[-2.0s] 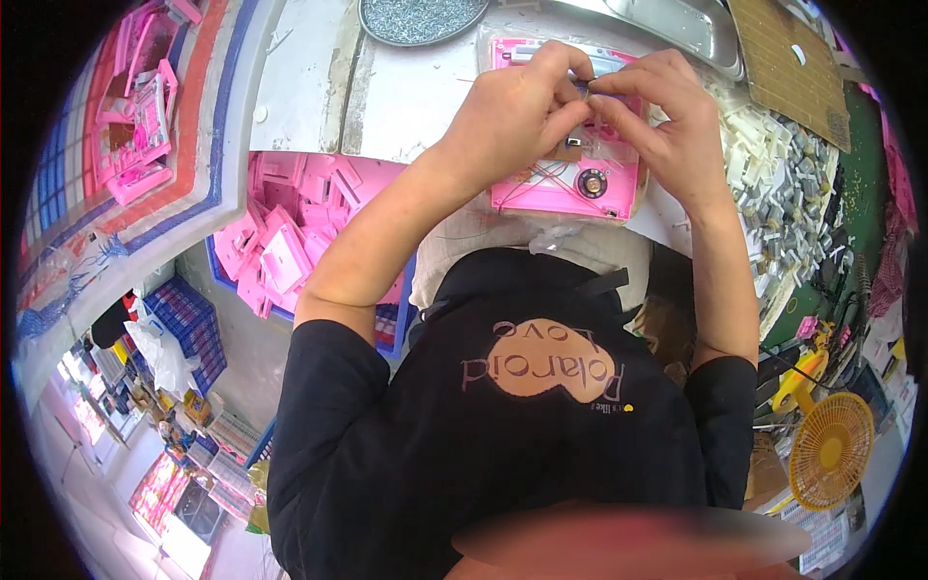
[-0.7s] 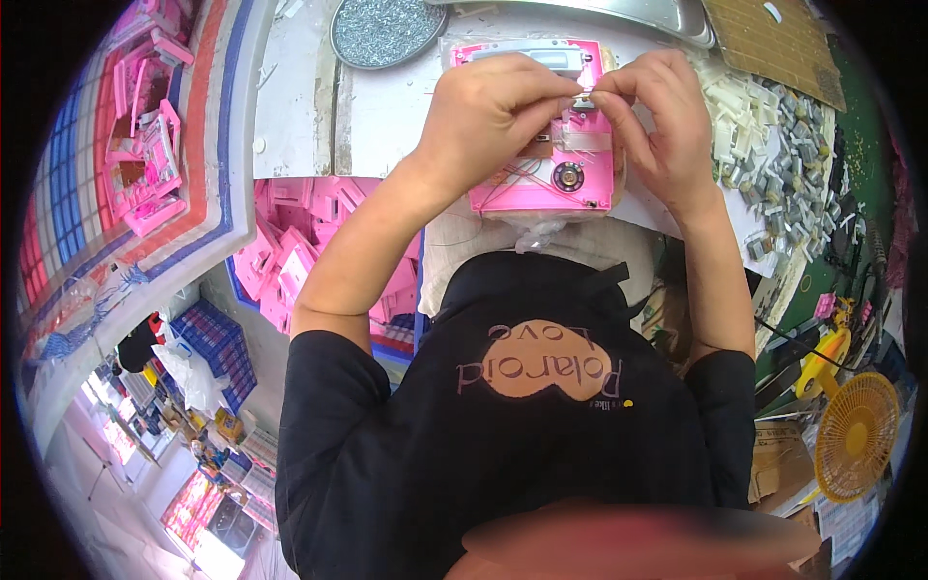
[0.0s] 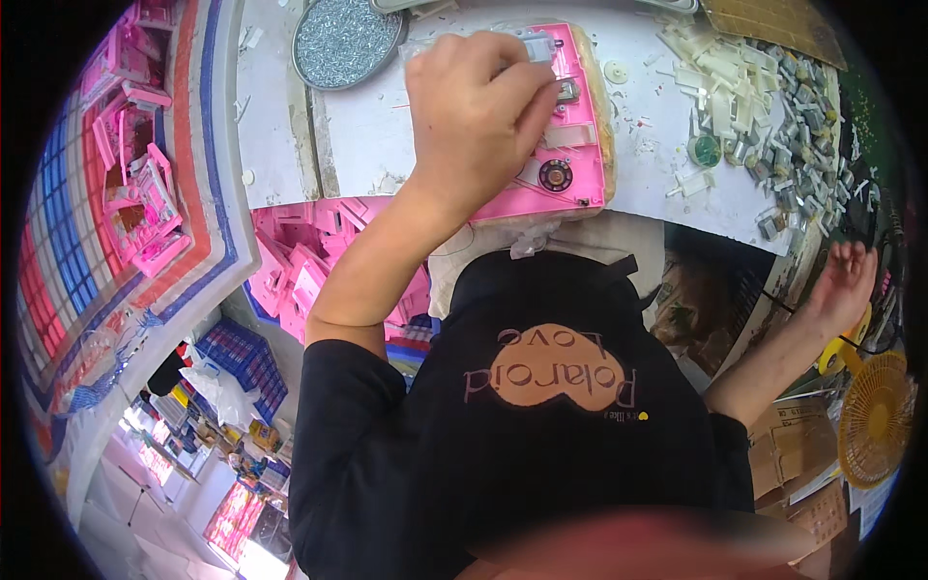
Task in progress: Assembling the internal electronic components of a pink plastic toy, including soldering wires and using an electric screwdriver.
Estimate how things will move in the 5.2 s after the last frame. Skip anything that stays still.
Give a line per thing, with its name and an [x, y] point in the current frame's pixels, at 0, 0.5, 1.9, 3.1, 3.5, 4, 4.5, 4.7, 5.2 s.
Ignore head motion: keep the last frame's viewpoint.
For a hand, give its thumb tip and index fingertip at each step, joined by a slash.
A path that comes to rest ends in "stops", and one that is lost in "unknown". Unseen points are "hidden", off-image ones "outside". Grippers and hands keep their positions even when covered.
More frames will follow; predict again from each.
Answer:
black soldering iron: hidden [885, 337] [675, 183] [676, 179] [684, 178] [689, 181] [686, 184] [679, 187] [671, 193]
right hand: [866, 253]/[862, 241] [901, 322]/[894, 300] [648, 178]/[673, 148] [651, 178]/[676, 147] [660, 177]/[688, 147] [664, 180]/[693, 151] [661, 182]/[690, 154] [655, 185]/[682, 158] [643, 189]/[664, 159]

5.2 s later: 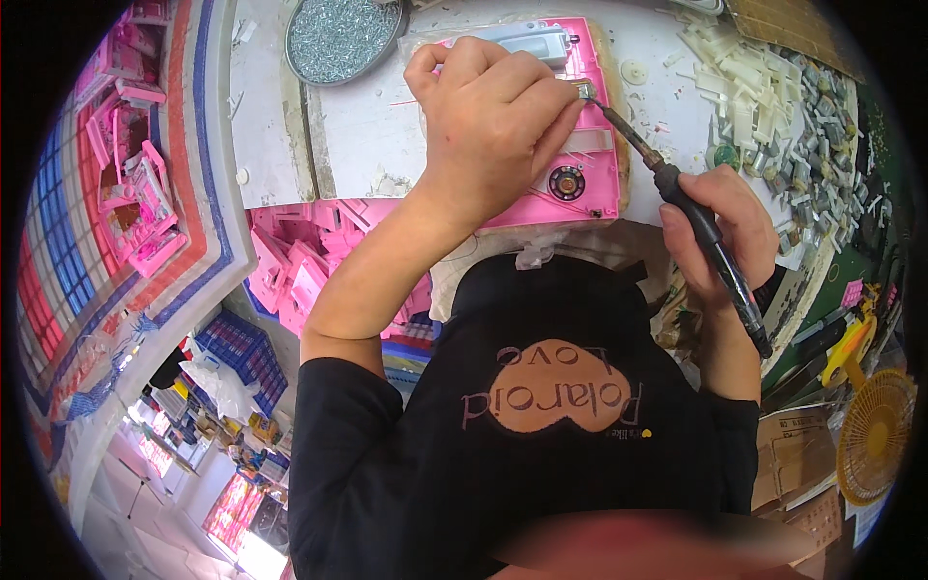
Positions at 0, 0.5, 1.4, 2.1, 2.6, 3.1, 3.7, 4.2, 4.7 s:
black soldering iron: [690, 209] [695, 208] [714, 208] [721, 191] [638, 72] [607, 44] [605, 75] [651, 103] [650, 163]
red and blue wire pair: hidden hidden hidden [504, 85] [538, 72] [528, 56] [520, 56] [506, 84] [500, 83]
right hand: [661, 202]/[686, 173] [667, 202]/[696, 172] [693, 205]/[728, 179] [699, 190]/[731, 159] [596, 98]/[609, 22] [546, 54]/outside [559, 73]/[547, 8] [617, 102]/[640, 51] [626, 162]/[647, 129]

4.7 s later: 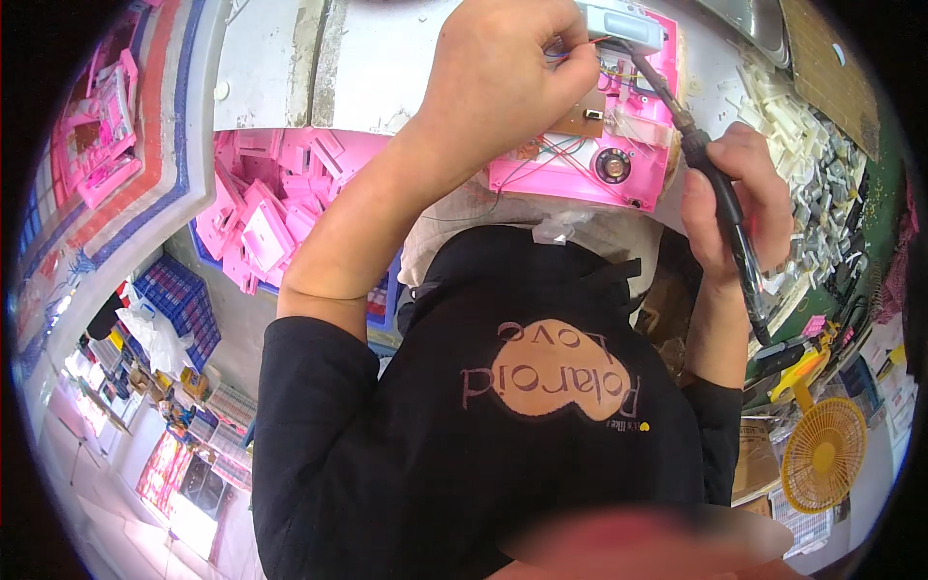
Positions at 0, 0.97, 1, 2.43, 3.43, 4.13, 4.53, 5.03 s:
black soldering iron: [709, 173] [697, 162] [697, 162] [705, 168] [700, 156] [708, 162] [714, 171] [723, 179]
right hand: [682, 164]/[719, 143] [670, 147]/[698, 128] [669, 146]/[698, 127] [684, 148]/[699, 131] [678, 139]/[689, 120] [686, 148]/[704, 129] [693, 156]/[713, 138] [698, 160]/[726, 145]

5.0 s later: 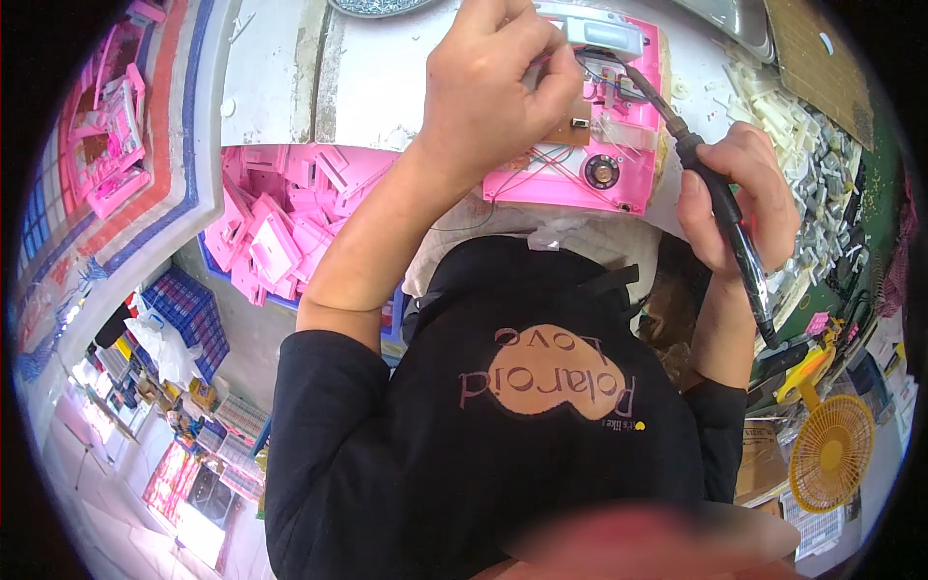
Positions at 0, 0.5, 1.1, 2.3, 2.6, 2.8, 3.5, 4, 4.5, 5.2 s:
black soldering iron: [708, 177] [773, 178] [734, 238] [732, 246] [718, 246] [712, 242] [727, 243] [753, 252] [772, 276] [869, 327]
left hand: [559, 53]/[553, 53] [618, 136]/[631, 128] [599, 147]/[602, 139] [596, 154]/[595, 147] [594, 158]/[593, 151] [594, 160]/[591, 149] [597, 163]/[593, 148] [590, 172]/[614, 168] [590, 180]/[604, 168] [528, 129]/[556, 104]
right hand: [682, 161]/[708, 143] [737, 189]/[778, 154] [725, 238]/[735, 212] [720, 247]/[732, 221] [701, 241]/[711, 219] [693, 238]/[702, 216] [713, 241]/[726, 217] [747, 249]/[762, 224] [764, 270]/[780, 250] [872, 315]/[867, 317]

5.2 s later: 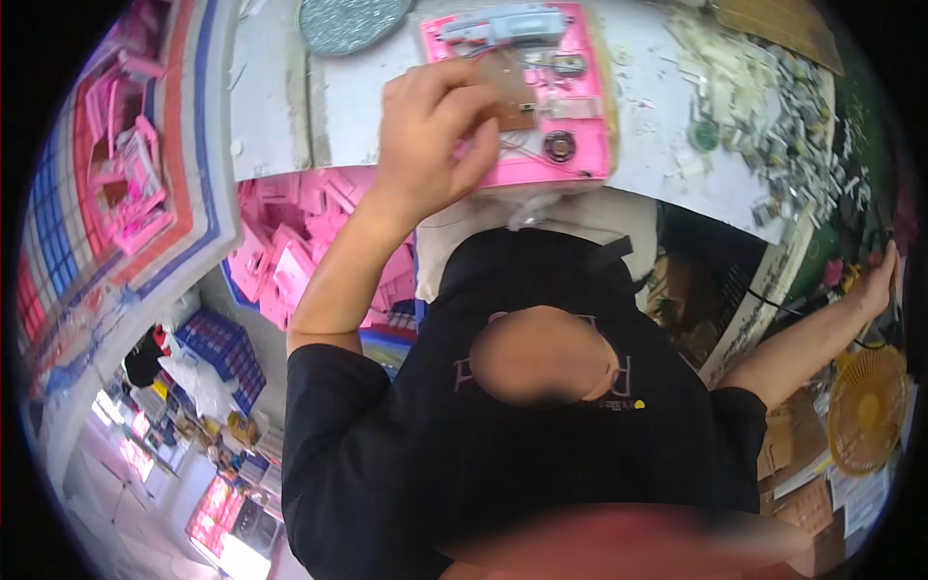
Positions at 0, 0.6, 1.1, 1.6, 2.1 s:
left hand: [488, 127]/[501, 98] [507, 134]/[542, 114] [544, 94]/[555, 60] [535, 97]/[551, 69] [521, 87]/[522, 67]
right hand: [888, 247]/[883, 251] [632, 80]/[638, 70] [578, 65]/[603, 59] [580, 65]/[606, 67] unknown

